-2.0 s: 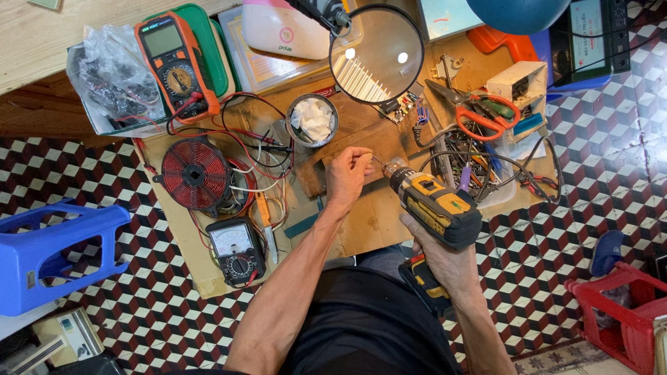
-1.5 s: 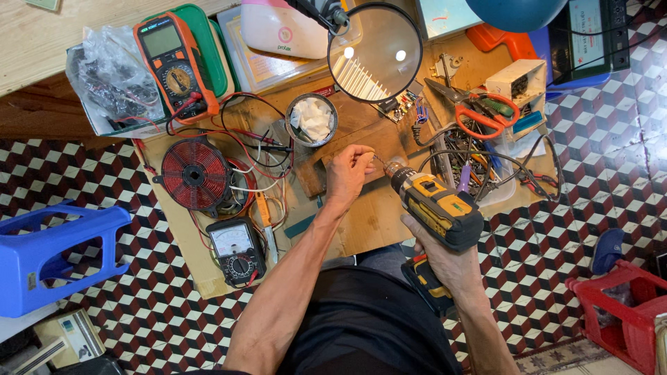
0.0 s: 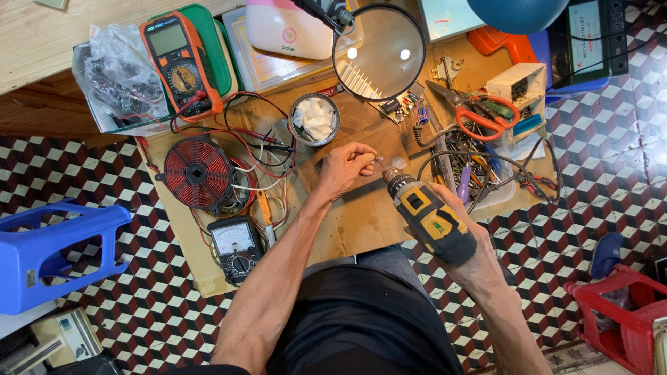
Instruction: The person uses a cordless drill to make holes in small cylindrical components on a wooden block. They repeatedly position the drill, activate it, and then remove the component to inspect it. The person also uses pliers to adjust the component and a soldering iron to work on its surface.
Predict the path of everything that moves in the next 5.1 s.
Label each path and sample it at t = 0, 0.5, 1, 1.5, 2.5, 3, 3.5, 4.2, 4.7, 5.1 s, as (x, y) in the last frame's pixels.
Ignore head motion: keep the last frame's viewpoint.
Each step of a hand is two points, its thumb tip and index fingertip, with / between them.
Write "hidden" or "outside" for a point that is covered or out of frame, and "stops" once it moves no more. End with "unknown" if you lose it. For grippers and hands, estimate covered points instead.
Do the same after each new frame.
yellow and black cordless drill: (431, 220) (445, 235) (468, 233) (467, 248) (391, 230) (387, 205) (441, 191) stops
small cylindrical metal component: (377, 158) (365, 140) (373, 129) (371, 138) (340, 223) (358, 192) (426, 122) (491, 63) (520, 58) (526, 60)
left hand: (370, 156)/(373, 153) (361, 139)/(362, 135) (360, 139)/(362, 130) (359, 147)/(361, 134) (333, 226)/(339, 213) (351, 194)/(357, 191) (425, 132)/(423, 122) (496, 70)/(485, 65) (521, 67)/(511, 61) (534, 66)/(522, 59)
right hand: (416, 242)/(434, 185) (422, 248)/(449, 199) (433, 240)/(439, 234) (430, 247)/(434, 240) (383, 244)/(377, 245) (379, 229)/(386, 215) (516, 15)/(517, 3) outside (541, 57)/(531, 45) (535, 58)/(524, 51)

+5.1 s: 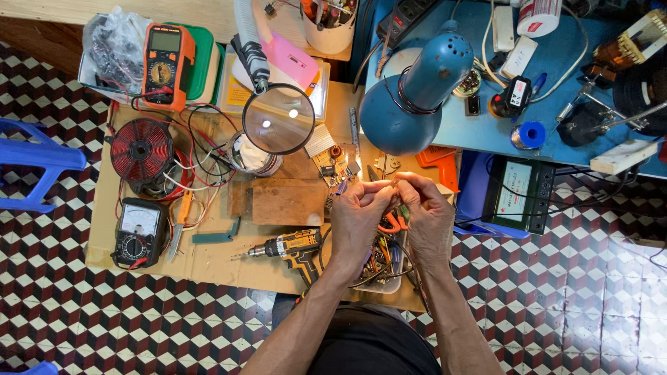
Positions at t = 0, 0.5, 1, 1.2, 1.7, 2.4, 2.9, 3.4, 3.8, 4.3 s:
small cylindrical metal component: (394, 184) (398, 186) (400, 187) (401, 188) (405, 188) (410, 189) (414, 192) (406, 185) (407, 186) (390, 190)
left hand: (389, 189)/(391, 182) (391, 190)/(393, 186) (397, 194)/(396, 190) (398, 195)/(399, 190) (401, 198)/(403, 192) (409, 208)/(408, 195) (407, 213)/(408, 197) (399, 203)/(396, 193) (401, 204)/(398, 192) (386, 196)/(386, 194)
right hand: (404, 186)/(400, 179) (409, 188)/(408, 180) (406, 193)/(405, 182) (408, 194)/(408, 183) (411, 194)/(411, 185) (419, 195)/(418, 190) (422, 195)/(407, 186) (413, 191)/(399, 184) (413, 192)/(401, 182) (403, 187)/(399, 184)

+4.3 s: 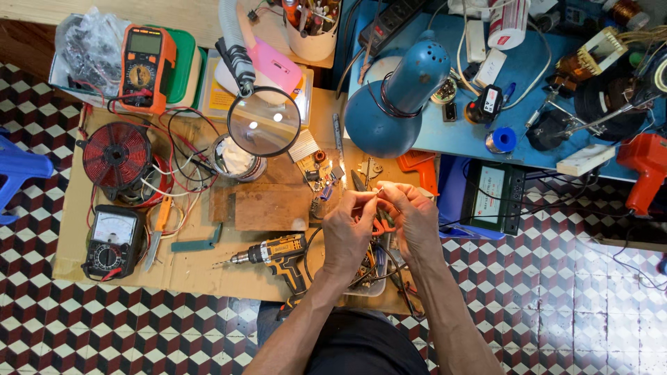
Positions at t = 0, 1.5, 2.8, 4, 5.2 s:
yellow and black cordless drill: (283, 255) (291, 272) (341, 266) (329, 250) (319, 252)
small cylindrical metal component: (377, 192) (227, 205) (302, 180) (300, 185) (302, 187)
left hand: (374, 197)/(373, 195) (221, 213)/(227, 208) (294, 174)/(302, 177) (296, 178)/(300, 180) (302, 176)/(308, 180)
right hand: (389, 188)/(385, 185) (287, 303)/(302, 285) (307, 276)/(313, 269) (292, 258)/(297, 250) (284, 266)/(294, 259)

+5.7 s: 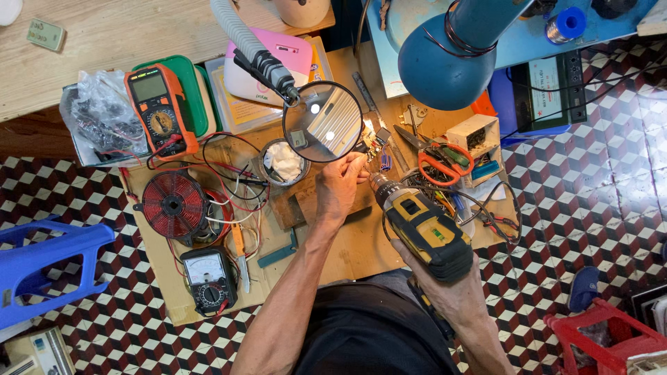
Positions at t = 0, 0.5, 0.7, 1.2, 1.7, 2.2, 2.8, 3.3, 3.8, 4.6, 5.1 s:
yellow and black cordless drill: (425, 230) (424, 229) (429, 228) (420, 230) (412, 234) (405, 242) (443, 226) (441, 222) (438, 223) (437, 226) (444, 224)
small cylindrical metal component: (366, 167) (366, 168) (366, 169) (366, 168) (365, 169) (366, 171) (351, 176) (349, 171) (354, 168) (343, 172) (352, 174)
left hand: (362, 157)/(365, 155) (361, 156)/(366, 159) (360, 155)/(366, 157) (360, 156)/(364, 155) (363, 157)/(368, 158) (364, 161)/(368, 161) (348, 177)/(351, 178) (350, 176)/(347, 177) (351, 174)/(353, 164) (345, 175)/(346, 164) (346, 175)/(345, 171)
right hand: (422, 265)/(395, 240) (410, 261)/(390, 240) (399, 250)/(398, 230) (417, 269)/(389, 239) (403, 255)/(415, 204) (399, 261)/(412, 204) (406, 246)/(406, 238) (404, 241)/(406, 235) (403, 241)/(404, 240) (397, 244)/(399, 235) (404, 242)/(403, 231)

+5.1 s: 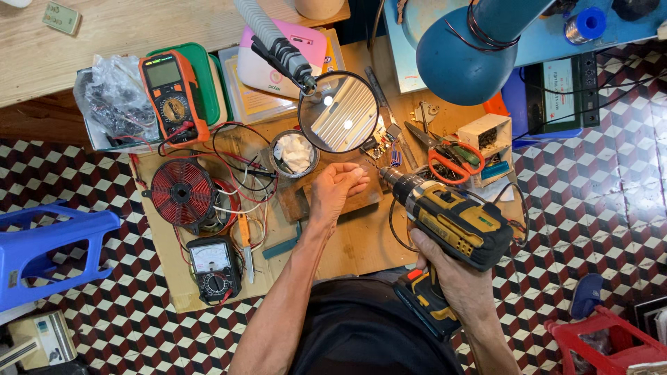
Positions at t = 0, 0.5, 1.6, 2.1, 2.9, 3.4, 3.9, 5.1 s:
yellow and black cordless drill: (457, 220) (454, 221) (443, 218) (445, 217) (448, 218) (450, 221) (431, 236) (440, 235)
left hand: (356, 170)/(355, 166) (351, 166)/(350, 152) (357, 171)/(359, 158) (356, 169)/(359, 157) (358, 167)/(359, 158) (365, 166)/(368, 156) (370, 161)/(371, 154) (370, 174)/(373, 164)
right hand: (417, 237)/(415, 227) (414, 238)/(413, 226) (406, 235)/(407, 234) (409, 236)/(411, 237) (411, 238)/(413, 238) (412, 239)/(414, 234) (422, 261)/(423, 222) (429, 261)/(435, 231)

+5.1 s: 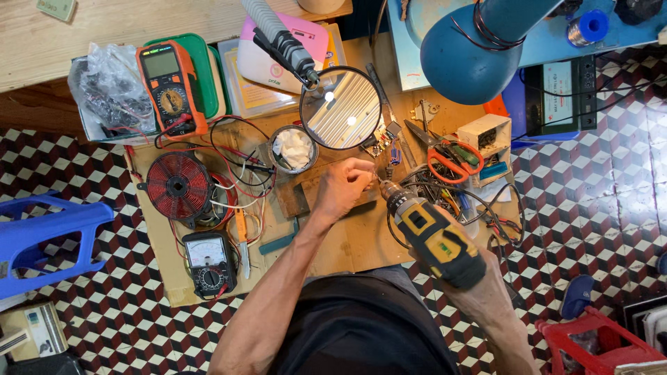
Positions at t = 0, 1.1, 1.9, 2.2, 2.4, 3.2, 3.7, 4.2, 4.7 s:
yellow and black cordless drill: (436, 239) (480, 236) (404, 239) (371, 254) (361, 265) (359, 236) stops
small cylindrical metal component: (373, 172) (344, 185) (339, 182) (255, 203) (261, 225) (349, 246) (451, 246) (480, 213) (435, 193)
left hand: (369, 174)/(372, 165) (341, 189)/(343, 181) (332, 185)/(336, 174) (251, 213)/(258, 206) (258, 234)/(265, 230) (341, 252)/(345, 246) (447, 250)/(443, 248) (473, 220)/(475, 214) (428, 198)/(436, 201)
right hand: (425, 264)/(432, 234) (439, 254)/(437, 243) (388, 252)/(385, 252) (363, 268)/(359, 262) (352, 280)/(349, 272) (421, 257)/(421, 251) (476, 242)/(466, 236) (515, 226)/(502, 237) (609, 58)/(588, 63)

